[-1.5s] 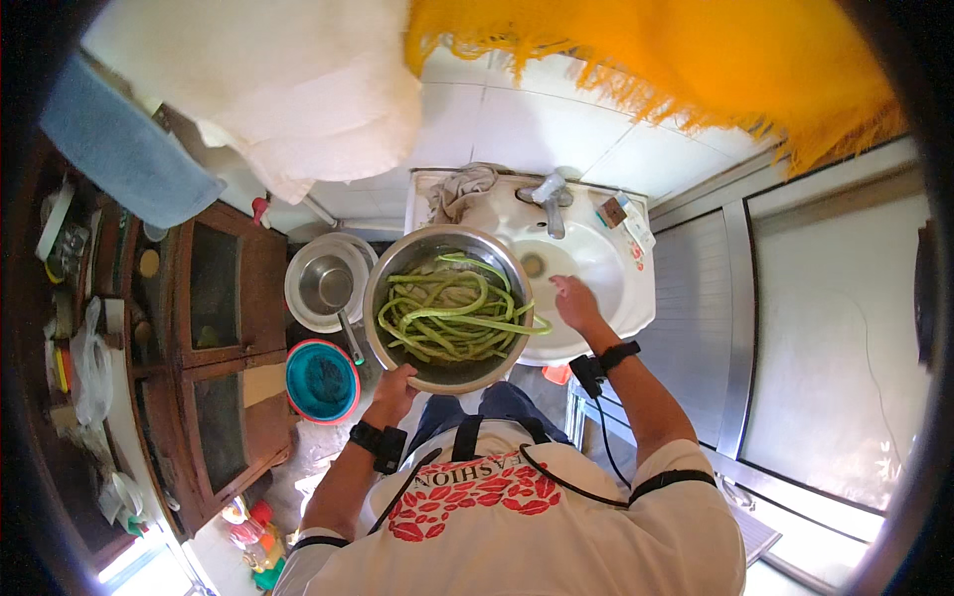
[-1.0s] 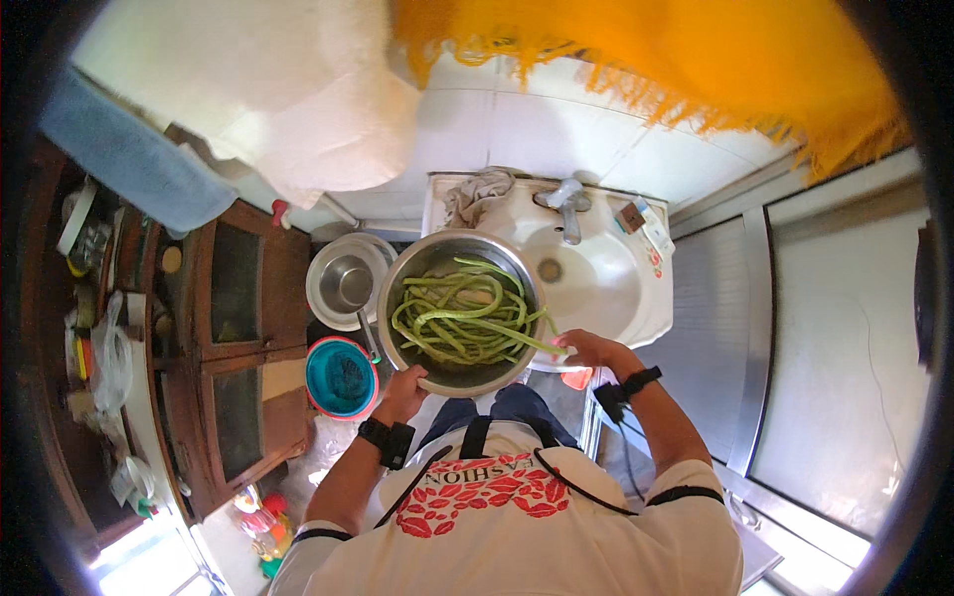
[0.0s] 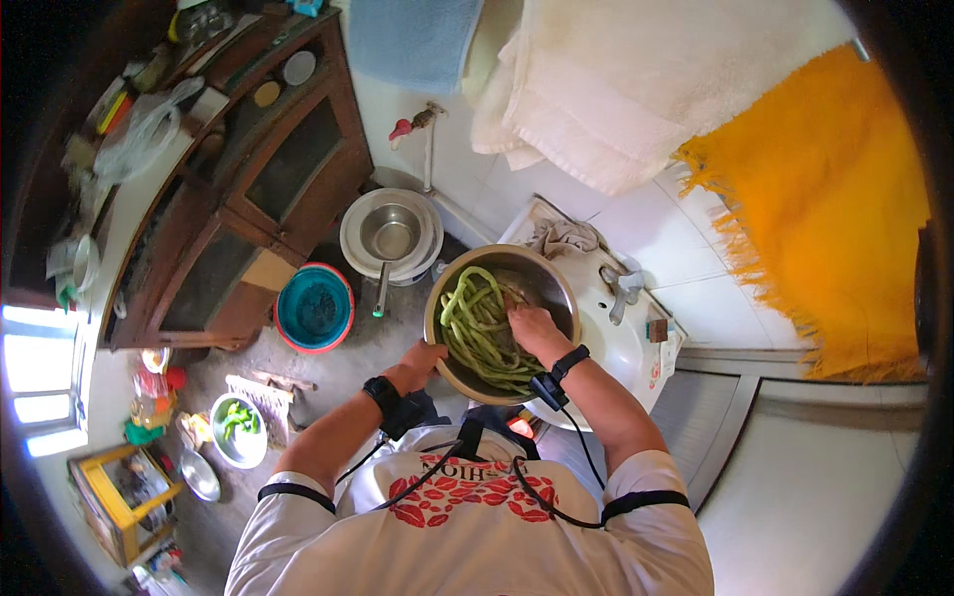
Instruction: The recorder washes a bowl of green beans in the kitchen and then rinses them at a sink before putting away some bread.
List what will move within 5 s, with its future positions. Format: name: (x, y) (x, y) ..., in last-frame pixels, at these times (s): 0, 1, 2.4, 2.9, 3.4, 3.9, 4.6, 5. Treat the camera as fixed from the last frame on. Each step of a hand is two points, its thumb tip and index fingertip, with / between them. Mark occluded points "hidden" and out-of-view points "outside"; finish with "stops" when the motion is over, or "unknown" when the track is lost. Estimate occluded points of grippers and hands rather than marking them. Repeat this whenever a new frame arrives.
large steel bowl: (501, 323) (485, 326) (490, 335) (508, 347) (547, 348) (541, 354) (561, 350) (565, 345)
bunch of long green beans: (486, 331) (480, 342) (490, 325) (509, 349) (548, 348) (542, 354) (560, 350) (564, 345)
faucet handle: (630, 283) (630, 283) (630, 283) (630, 283) (626, 282) (607, 274) (613, 275) (614, 271)
left hand: (449, 368)/(449, 357) (443, 374)/(446, 367) (444, 386)/(446, 379) (456, 387)/(458, 373) (494, 381)/(491, 378) (493, 395)/(490, 385) (519, 373)/(518, 367) (527, 366)/(525, 366)
right hand: (518, 317)/(513, 298) (479, 345)/(471, 309) (490, 360)/(460, 343) (530, 364)/(519, 348) (629, 283)/(632, 268) (604, 280)/(609, 270) (618, 276)/(622, 269) (621, 274)/(623, 265)

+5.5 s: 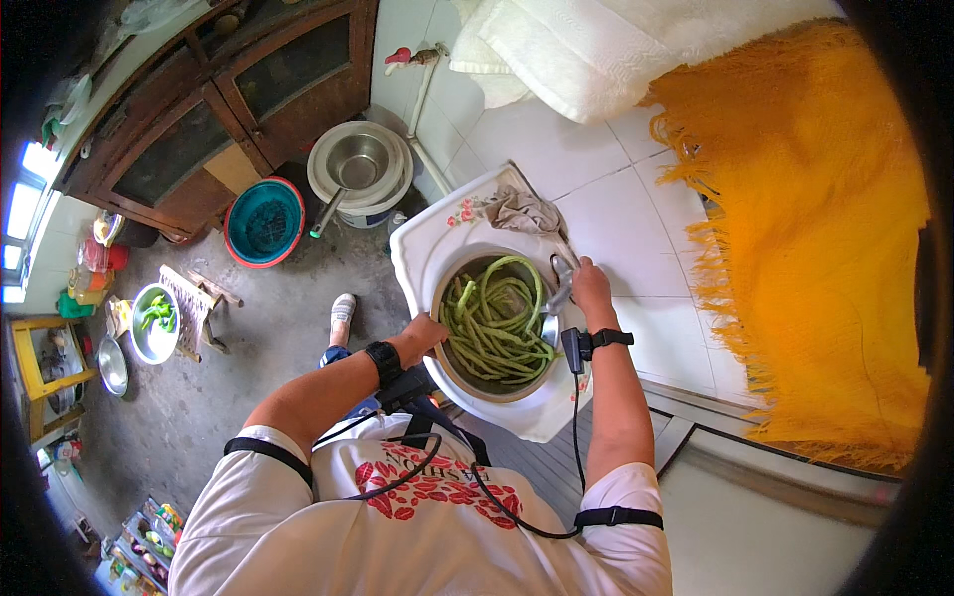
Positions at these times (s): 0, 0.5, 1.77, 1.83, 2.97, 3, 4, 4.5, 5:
large steel bowl: (496, 323) (494, 321) (417, 345) (388, 345) (97, 481) (97, 484) hidden hidden hidden
bunch of long green beans: (495, 323) (494, 321) (425, 338) (399, 333) (101, 470) (101, 473) (66, 485) hidden hidden
left hand: (448, 331)/(445, 335) (446, 333)/(445, 331) (363, 367)/(365, 359) (351, 373)/(357, 364) (128, 509)/(129, 505) (129, 512)/(129, 507) (87, 526)/(86, 513) (75, 506)/(76, 496) unknown
right hand: (578, 269)/(582, 265) (578, 269)/(582, 263) (561, 264)/(574, 243) (578, 263)/(591, 242) (90, 419)/(91, 421) (90, 420)/(91, 425) (60, 457)/(61, 457) unknown

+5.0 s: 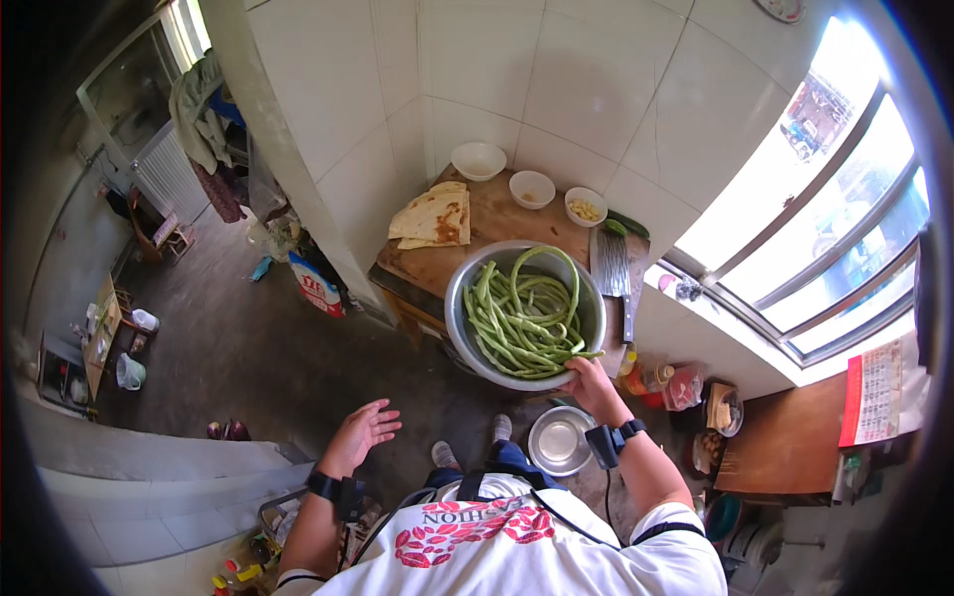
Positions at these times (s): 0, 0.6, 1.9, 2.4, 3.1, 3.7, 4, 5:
large steel bowl: (525, 314) (519, 279) (523, 271) stops
bunch of long green beans: (525, 317) (516, 284) (529, 282) (526, 284) (517, 275) stops
folded flatbread: (434, 218) (434, 218) (434, 218) (434, 218) (436, 210) (440, 210) (438, 212) (495, 204)
left hand: (374, 406)/(389, 402) (438, 330)/(434, 314) (476, 297)/(481, 251) (475, 295)/(483, 247) (428, 248)/(438, 228) (439, 235)/(450, 224) (440, 235)/(447, 227) (452, 204)/(460, 189)
right hand: (568, 360)/(562, 347) (573, 306)/(569, 303) (514, 318)/(502, 281) (521, 313)/(511, 277) (540, 279)/(542, 266) (553, 295)/(554, 282) (547, 287)/(546, 275) (643, 436)/(652, 425)

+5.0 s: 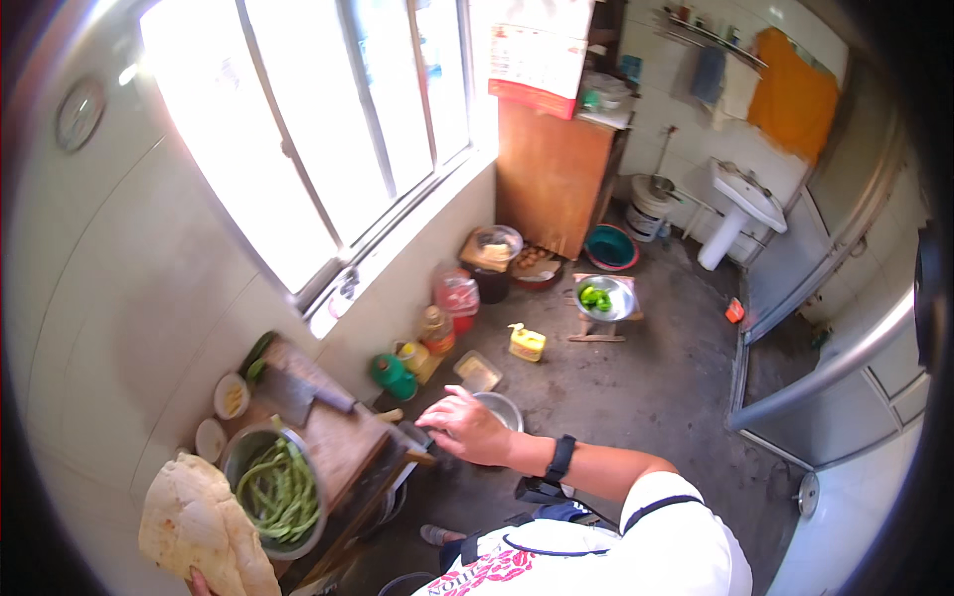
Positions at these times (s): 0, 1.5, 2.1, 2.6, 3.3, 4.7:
folded flatbread: (203, 529) (707, 177) (684, 116) (676, 116) (679, 109) (683, 94)
round white steamer tray: hidden (608, 46) (608, 46) (608, 45) (618, 52) (628, 94)
white cloth: hidden hidden hidden hidden (609, 54) (615, 96)
left hand: (198, 572)/(193, 549) (688, 181)/(684, 179) (672, 125)/(661, 125) (684, 128)/(671, 132) (686, 124)/(674, 131) (679, 114)/(667, 115)
right hand: (439, 435)/(429, 425) (767, 315)/(766, 318) (675, 121)/(671, 118) (602, 64)/(602, 52) (619, 67)/(617, 64) (623, 105)/(612, 89)

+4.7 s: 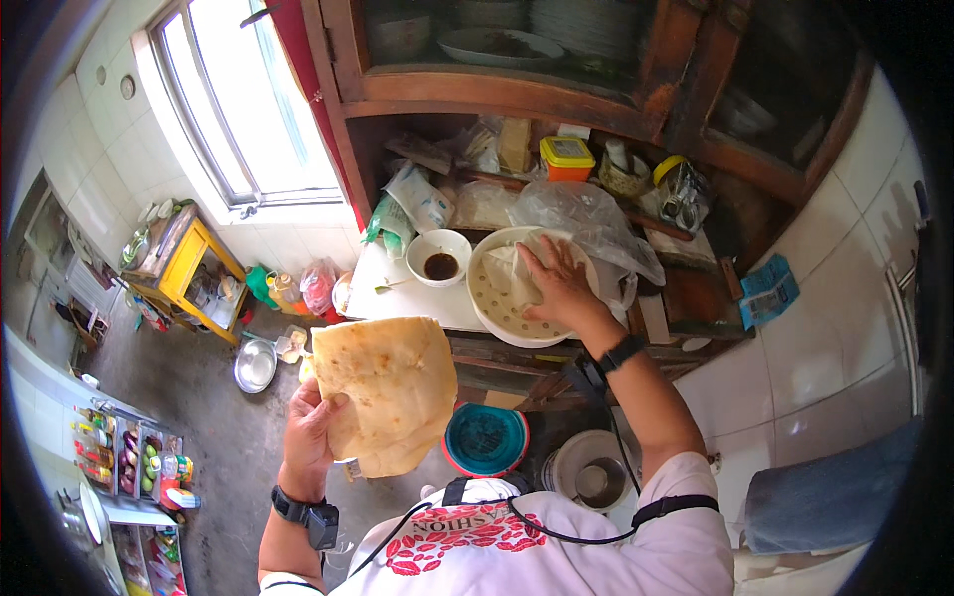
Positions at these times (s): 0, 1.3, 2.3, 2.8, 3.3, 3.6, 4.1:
folded flatbread: (383, 392) (542, 281) (454, 306) (454, 306) hidden hidden hidden
white cloth: (525, 271) (633, 274) (566, 270) hidden hidden hidden hidden
left hand: (342, 398)/(343, 368) (505, 267)/(493, 236) (276, 484)/(279, 477) (284, 582)/(287, 577) outside outside outside
right hand: (533, 301)/(532, 254) (652, 289)/(659, 269) (583, 288)/(593, 259) (331, 380)/(322, 373) (232, 471)/(226, 467) (212, 483)/(209, 479) (165, 470)/(164, 467)

